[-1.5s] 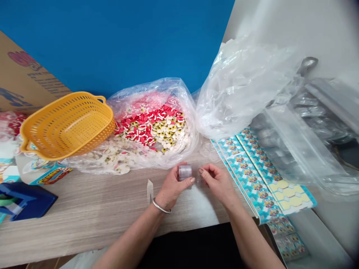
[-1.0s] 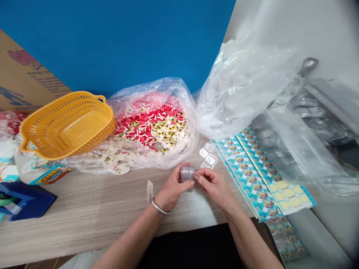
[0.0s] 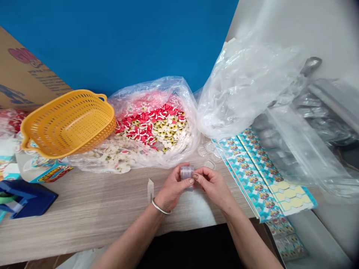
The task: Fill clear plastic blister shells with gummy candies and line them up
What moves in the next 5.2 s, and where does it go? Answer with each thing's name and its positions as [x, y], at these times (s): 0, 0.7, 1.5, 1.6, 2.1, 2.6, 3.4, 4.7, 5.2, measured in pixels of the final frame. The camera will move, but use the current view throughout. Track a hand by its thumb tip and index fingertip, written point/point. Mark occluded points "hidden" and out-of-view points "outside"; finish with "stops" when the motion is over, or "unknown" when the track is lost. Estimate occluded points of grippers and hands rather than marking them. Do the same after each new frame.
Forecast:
right hand: [193, 174]/[193, 180] [200, 165]/[201, 165] [192, 173]/[193, 179] [198, 168]/[197, 172] [193, 174]/[192, 179] [195, 172]/[195, 173] [192, 175]/[192, 180] [206, 164]/[204, 167] [204, 165]/[203, 168]

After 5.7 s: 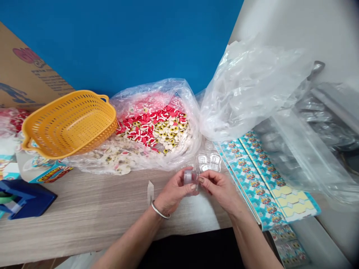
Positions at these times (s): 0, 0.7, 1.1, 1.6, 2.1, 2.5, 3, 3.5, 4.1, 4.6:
left hand: [198, 186]/[194, 169] [198, 185]/[194, 167] [196, 181]/[193, 171] [201, 187]/[198, 173] [197, 183]/[195, 172] [198, 184]/[197, 173] [197, 184]/[198, 177] [198, 185]/[198, 176] [198, 184]/[196, 171] [200, 185]/[198, 170]
right hand: [199, 177]/[198, 181] [195, 181]/[195, 186] [211, 165]/[209, 166] [196, 182]/[196, 185] [210, 166]/[208, 165] [196, 178]/[195, 183] [196, 178]/[194, 181] [196, 178]/[195, 183] [198, 176]/[197, 179] [201, 174]/[199, 175]

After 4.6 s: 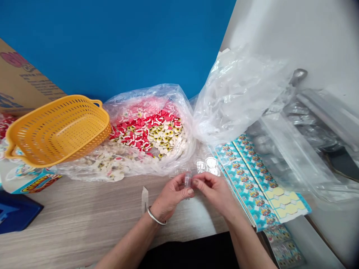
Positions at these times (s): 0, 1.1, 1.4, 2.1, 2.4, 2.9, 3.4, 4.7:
stack of clear blister shells: [188, 181] [185, 181] [185, 181] [186, 185] [185, 188] hidden hidden hidden
clear plastic blister shell: hidden hidden hidden hidden hidden [155, 180] [143, 158] hidden
left hand: [195, 190]/[193, 175] [191, 187]/[190, 174] [191, 189]/[190, 174] [193, 196]/[190, 174] [188, 194]/[190, 177] [154, 166]/[162, 161] [143, 148]/[143, 148] unknown
right hand: [195, 179]/[194, 179] [194, 183]/[194, 187] [206, 167]/[205, 162] [186, 189]/[187, 192] [185, 192]/[186, 195] [207, 163]/[205, 161] [163, 152]/[161, 155] [153, 152]/[149, 148]

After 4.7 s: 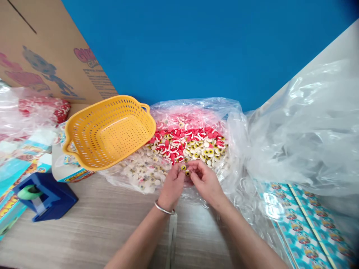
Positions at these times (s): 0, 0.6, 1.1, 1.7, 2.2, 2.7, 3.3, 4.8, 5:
clear plastic blister shell: hidden [177, 167] [184, 169] [194, 172] [276, 211] [324, 128] [279, 125] outside [317, 265]
yellow eyes gummy: [185, 169] [177, 161] [184, 163] [193, 165] [270, 196] [320, 120] [277, 119] [317, 257] [317, 250]
red and white mouth gummy: hidden hidden [180, 171] [215, 191] [282, 230] [283, 169] [284, 131] outside outside
translucent plastic bag of shells: [306, 131] [306, 131] [306, 131] [306, 131] [309, 131] [291, 126] [277, 123] [355, 134] [355, 134]
right hand: [192, 171]/[188, 165] [188, 147]/[182, 142] [187, 171]/[181, 168] [189, 182]/[187, 176] outside unknown

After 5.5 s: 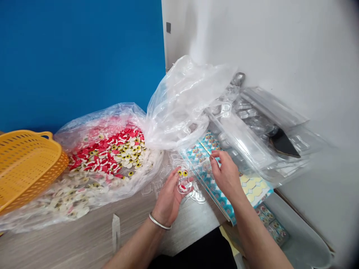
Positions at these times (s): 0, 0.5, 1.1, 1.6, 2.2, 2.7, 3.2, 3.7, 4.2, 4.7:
clear plastic blister shell: [183, 181] [182, 181] [183, 179] [183, 183] [123, 220] [3, 251] [2, 260] stops
clear plastic blister shell: hidden hidden hidden hidden hidden hidden [179, 202] [170, 211] [111, 193] [109, 187]
yellow eyes gummy: [183, 173] [182, 174] [182, 173] [184, 176] [125, 213] [9, 246] stops
red and white mouth gummy: [183, 188] [181, 189] [182, 187] [181, 191] hidden hidden outside stops
clear plastic blister lid: hidden hidden [200, 159] [185, 183] [156, 230] [146, 236] hidden hidden hidden hidden
left hand: [180, 172]/[182, 167] [179, 174]/[180, 168] [181, 172]/[181, 167] [179, 174]/[186, 172] [120, 223]/[121, 212] [4, 256]/outside unknown
right hand: [213, 157]/[209, 154] [202, 149]/[201, 147] [202, 159]/[200, 156] [190, 200]/[182, 192] [155, 238]/[151, 235] [147, 250]/[141, 250] [179, 207]/[180, 197] [174, 216]/[177, 207] [134, 180]/[132, 182] [130, 166]/[130, 168]

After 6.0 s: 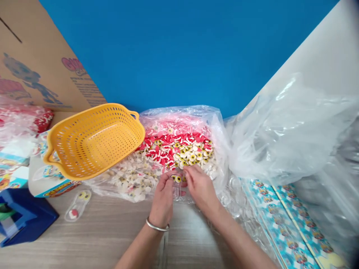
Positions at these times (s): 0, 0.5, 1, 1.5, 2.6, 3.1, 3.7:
clear plastic blister shell: [179, 185] [182, 184] [192, 191] [235, 227] [252, 237] [249, 238] [258, 244]
yellow eyes gummy: [179, 179] [182, 178] [193, 184] [236, 216] [252, 225] [248, 227] [258, 233]
red and white mouth gummy: hidden [201, 152] [190, 198] [235, 239] [252, 248] [249, 249] [258, 255]
left hand: [175, 176]/[176, 172] [178, 173]/[177, 171] [194, 184]/[194, 176] [243, 232]/[231, 203] [260, 235]/[248, 214] [255, 234]/[246, 215] [267, 241]/[254, 220]
right hand: [187, 171]/[183, 170] [201, 153]/[201, 153] [194, 205]/[189, 204] [257, 252]/[250, 241] [296, 226]/[288, 215] [319, 240]/[308, 232] [287, 246]/[289, 242]

